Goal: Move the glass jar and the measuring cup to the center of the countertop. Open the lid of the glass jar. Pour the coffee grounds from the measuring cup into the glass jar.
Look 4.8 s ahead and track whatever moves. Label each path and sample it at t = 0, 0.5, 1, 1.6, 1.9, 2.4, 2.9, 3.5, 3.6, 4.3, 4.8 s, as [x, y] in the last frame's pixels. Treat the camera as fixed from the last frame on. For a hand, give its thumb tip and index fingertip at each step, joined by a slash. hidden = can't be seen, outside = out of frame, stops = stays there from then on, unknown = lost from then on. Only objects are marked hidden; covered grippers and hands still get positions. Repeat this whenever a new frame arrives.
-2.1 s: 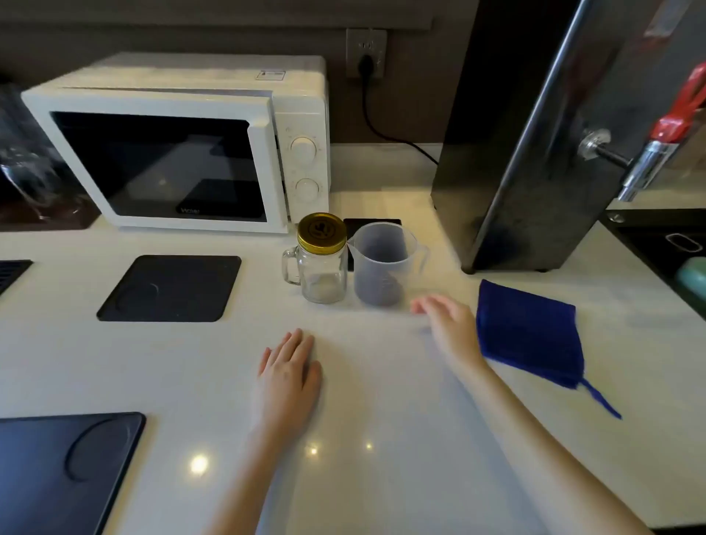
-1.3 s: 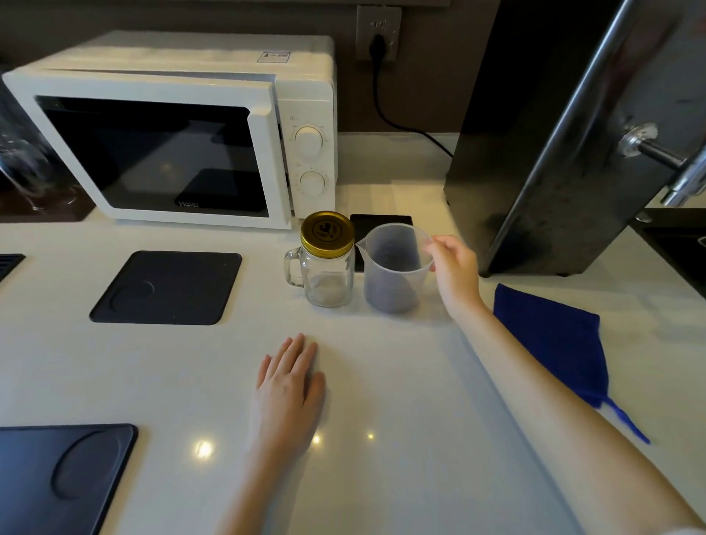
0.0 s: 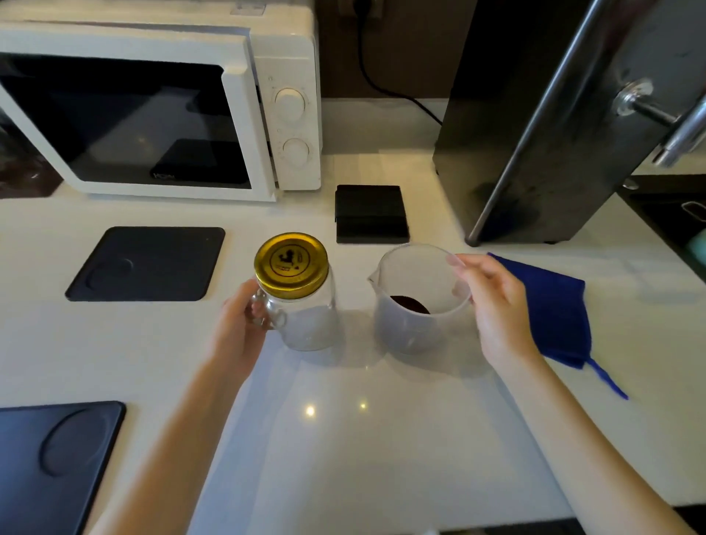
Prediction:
glass jar with handle: [302, 308] [308, 355] [314, 353] [314, 353] [314, 353] [314, 353] [314, 353] [309, 346] [308, 346] [338, 334] [350, 332]
translucent plastic measuring cup: [417, 298] [408, 342] [407, 341] [407, 341] [407, 341] [407, 341] [407, 341] [410, 338] [413, 338] [434, 250] [400, 247]
gold metal jar lid: [291, 264] [303, 316] [308, 319] [308, 318] [341, 254] [360, 289] [361, 287] [361, 287] [361, 287] [361, 287] hidden
left hand: [263, 279]/[279, 297] [266, 325]/[285, 349] [261, 325]/[287, 343] [273, 365]/[279, 359] [272, 358]/[281, 354] [269, 363]/[277, 359] [271, 357]/[273, 370] [256, 334]/[275, 342] [260, 330]/[273, 349] [294, 297]/[283, 343] [315, 291]/[294, 334]
right hand: [455, 258]/[449, 257] [446, 309]/[438, 303] [420, 278]/[416, 270] [287, 364]/[283, 288] [329, 268]/[317, 231] [362, 313]/[354, 264] [385, 261]/[381, 245] [454, 320]/[458, 334] [451, 319]/[460, 343] [470, 188]/[469, 229] [367, 187]/[409, 209]

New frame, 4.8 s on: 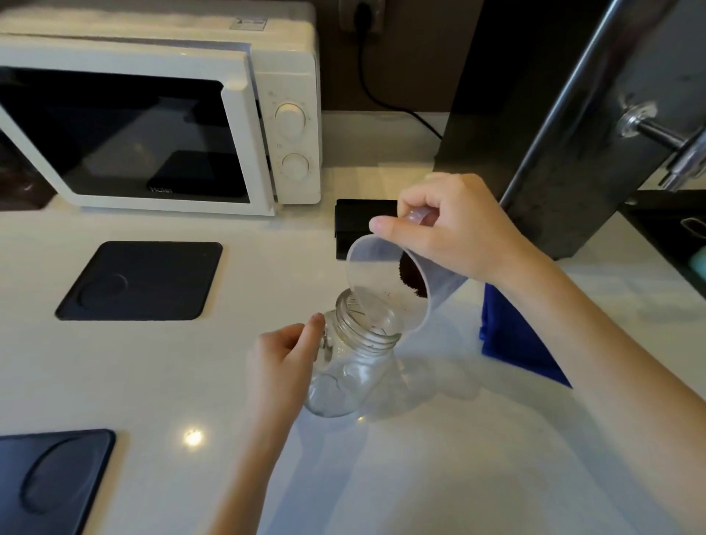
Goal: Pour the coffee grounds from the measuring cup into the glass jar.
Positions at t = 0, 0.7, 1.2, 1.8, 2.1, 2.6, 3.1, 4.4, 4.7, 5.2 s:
translucent plastic measuring cup: [406, 276] [395, 277] [400, 276] [396, 277] [392, 278] [392, 279] [390, 277] [385, 279] stops
left hand: [316, 314]/[294, 361] [327, 308]/[299, 357] [330, 300]/[302, 351] [326, 299]/[301, 348] [327, 298]/[301, 347] [327, 297]/[298, 345] [325, 298]/[298, 348] [323, 301]/[299, 354] stops
right hand: [371, 212]/[413, 234] [350, 231]/[395, 241] [355, 230]/[397, 241] [348, 235]/[393, 241] [344, 239]/[390, 244] [344, 245]/[391, 246] [338, 248]/[387, 248] [330, 249]/[376, 251] [328, 248]/[373, 250] [328, 246]/[370, 249]

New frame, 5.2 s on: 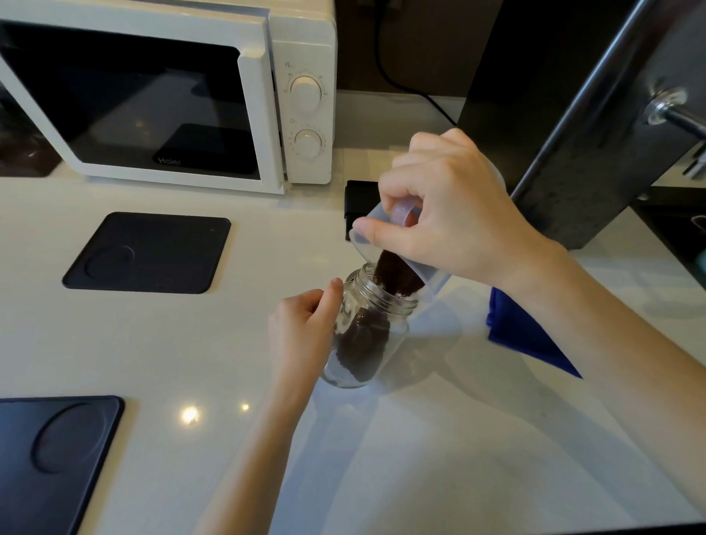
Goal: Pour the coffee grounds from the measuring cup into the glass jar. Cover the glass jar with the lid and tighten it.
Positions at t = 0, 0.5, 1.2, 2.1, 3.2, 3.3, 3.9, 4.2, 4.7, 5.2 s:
glass jar with handle: [366, 328] [366, 328] [366, 328] [365, 328] [357, 333] [351, 332] [341, 331] stops
translucent plastic measuring cup: [408, 250] [407, 251] [402, 252] [383, 258] [420, 252] [427, 251] [440, 310] [441, 318] [421, 303] [421, 303]
left hand: [337, 278]/[313, 328] [336, 279]/[314, 330] [336, 279]/[325, 334] [334, 280]/[321, 335] [323, 292]/[304, 331] [312, 300]/[290, 331] [296, 319]/[289, 342] [293, 313]/[288, 340] [299, 358]/[284, 325] [299, 363]/[286, 325]
right hand: [350, 217]/[392, 223] [348, 219]/[391, 223] [347, 222]/[391, 225] [346, 223]/[401, 222] [426, 185]/[452, 217] [448, 191]/[464, 225] [475, 278]/[466, 288] [482, 284]/[474, 311] [397, 257]/[401, 260] [335, 291]/[353, 270]

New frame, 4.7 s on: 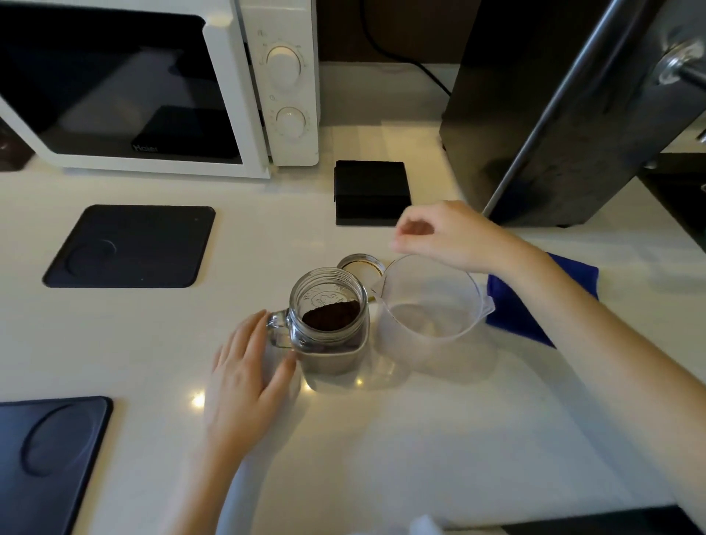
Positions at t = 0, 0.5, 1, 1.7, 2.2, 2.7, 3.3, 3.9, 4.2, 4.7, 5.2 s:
gold metal jar lid: [362, 274] [367, 272] [347, 255] [324, 280] [325, 297] [327, 300] stops
left hand: [287, 352]/[274, 317] [289, 357]/[276, 317] [288, 358]/[278, 317] [341, 355]/[312, 283] [337, 349]/[309, 282] [338, 352]/[312, 285] stops
right hand: [386, 243]/[392, 245] [326, 279]/[343, 257] [314, 253]/[341, 242] [329, 314]/[338, 264] [317, 344]/[320, 256] [326, 314]/[344, 271] [313, 352]/[299, 279] [291, 348]/[314, 266] [315, 314]/[372, 288] [328, 321]/[336, 286] [335, 346]/[308, 276]

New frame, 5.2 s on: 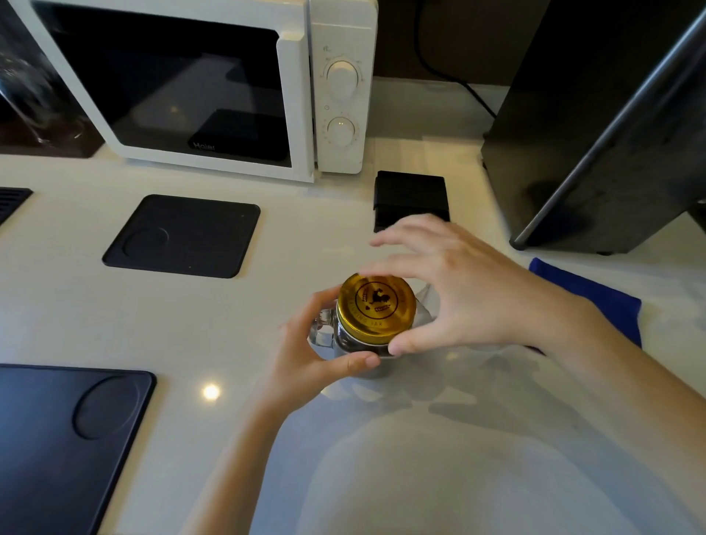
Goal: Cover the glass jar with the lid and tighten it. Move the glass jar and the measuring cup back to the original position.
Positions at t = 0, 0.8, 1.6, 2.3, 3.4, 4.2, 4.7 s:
glass jar with handle: [372, 335] [373, 335] [366, 324] [371, 239] [372, 231] stops
translucent plastic measuring cup: [429, 303] [429, 303] [429, 303] [429, 303] [429, 303] [489, 281] [462, 229]
gold metal jar lid: [376, 306] [378, 306] [374, 293] [377, 196] [378, 189] stops
left hand: [383, 355]/[358, 289] [385, 362]/[358, 290] [380, 346]/[352, 283] [377, 236]/[358, 201] [351, 308]/[337, 286] [356, 340]/[343, 308] [359, 339]/[346, 307]
right hand: [379, 346]/[356, 276] [371, 346]/[352, 272] [354, 329]/[362, 258] [362, 220]/[369, 175] [477, 240]/[468, 238] [511, 244]/[499, 249] [490, 201]/[478, 208]

